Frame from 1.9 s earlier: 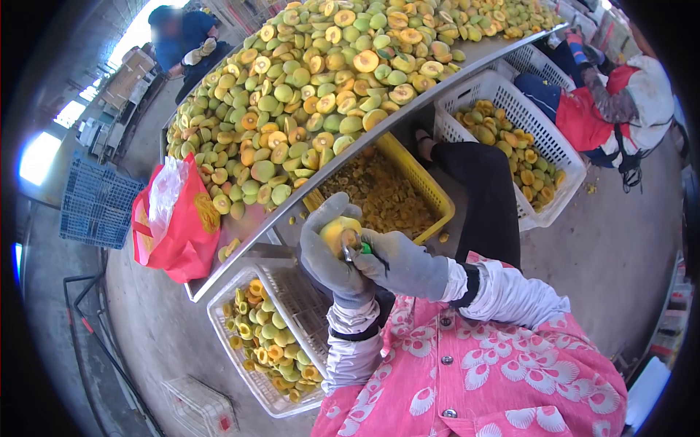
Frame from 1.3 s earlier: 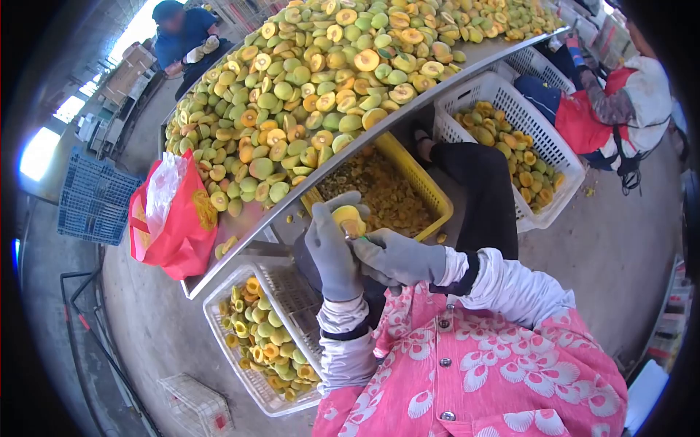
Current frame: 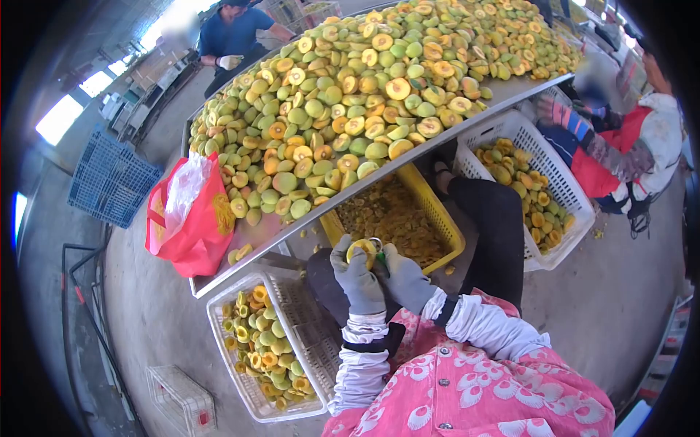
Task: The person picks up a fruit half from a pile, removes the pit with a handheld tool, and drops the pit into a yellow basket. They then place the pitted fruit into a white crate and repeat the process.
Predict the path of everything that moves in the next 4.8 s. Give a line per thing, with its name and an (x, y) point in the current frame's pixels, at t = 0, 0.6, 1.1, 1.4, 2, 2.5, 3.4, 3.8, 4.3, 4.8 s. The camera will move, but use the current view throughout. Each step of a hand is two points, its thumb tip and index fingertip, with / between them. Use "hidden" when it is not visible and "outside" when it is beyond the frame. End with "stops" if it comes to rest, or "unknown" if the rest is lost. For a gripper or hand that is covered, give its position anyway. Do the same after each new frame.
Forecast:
green-handled pitting tool: (378, 252) (395, 257) (402, 232) (423, 221) (406, 253) (400, 255) (405, 257) (415, 244) (416, 257) (406, 253)
yellow-green peach half: hidden hidden (305, 198) (410, 232) (390, 239) (393, 236) (405, 237) (409, 230) (408, 239) (400, 239)
left hand: (357, 250)/(351, 240) (304, 222)/(287, 216) (312, 194)/(299, 190) (412, 227)/(401, 209) (360, 223)/(393, 212) (366, 222)/(390, 213) (389, 207)/(414, 218) (380, 212)/(407, 203) (394, 206)/(417, 224) (386, 210)/(412, 227)
right hand: (374, 264)/(384, 258) (388, 262)/(393, 262) (398, 237)/(403, 234) (405, 238)/(399, 232) (400, 262)/(410, 255) (396, 269)/(405, 254) (399, 271)/(409, 255) (407, 258)/(418, 247) (407, 276)/(416, 286) (405, 265)/(420, 280)

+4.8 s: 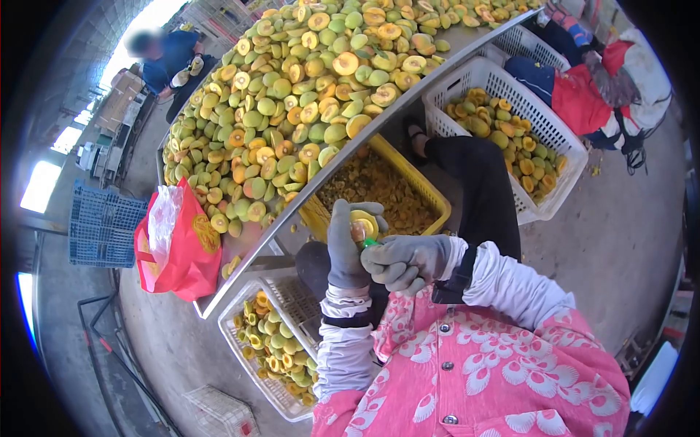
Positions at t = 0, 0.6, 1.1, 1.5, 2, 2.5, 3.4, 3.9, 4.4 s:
green-handled pitting tool: (367, 243) (369, 224) (390, 231) (391, 216) (342, 252) (345, 263) (350, 243) (386, 242) (362, 228)
yellow-green peach half: hidden hidden hidden hidden (322, 241) (325, 254) (331, 253) hidden hidden
left hand: (340, 200)/(375, 209) (327, 220)/(345, 215) (258, 316)/(259, 319) (255, 201)/(246, 204) (294, 234)/(319, 221) (297, 248)/(327, 237) (313, 245)/(320, 237) (251, 257)/(241, 251) (255, 207)/(260, 199)
right hand: (368, 255)/(390, 268) (372, 237)/(379, 226) (387, 235)/(396, 231) (388, 223)/(395, 219) (338, 261)/(348, 252) (338, 275)/(346, 273) (356, 251)/(364, 244) (383, 245)/(392, 240) (359, 237)/(366, 232)

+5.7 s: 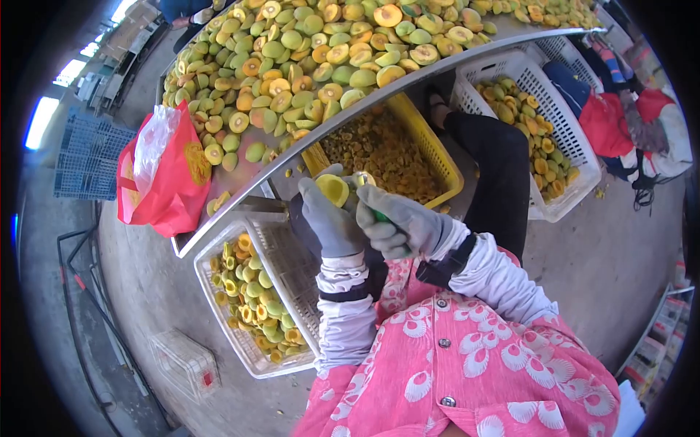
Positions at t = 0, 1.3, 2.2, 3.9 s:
green-handled pitting tool: (373, 204) (384, 178) (346, 209) (377, 173)
yellow-green peach half: hidden (252, 144) (333, 190) hidden
left hand: (313, 176)/(344, 168) (250, 139)/(252, 137) (301, 176)/(336, 166) (300, 148)/(296, 136)
right hand: (368, 192)/(371, 227) (382, 185)/(390, 182) (336, 215)/(348, 243) (368, 184)/(370, 191)

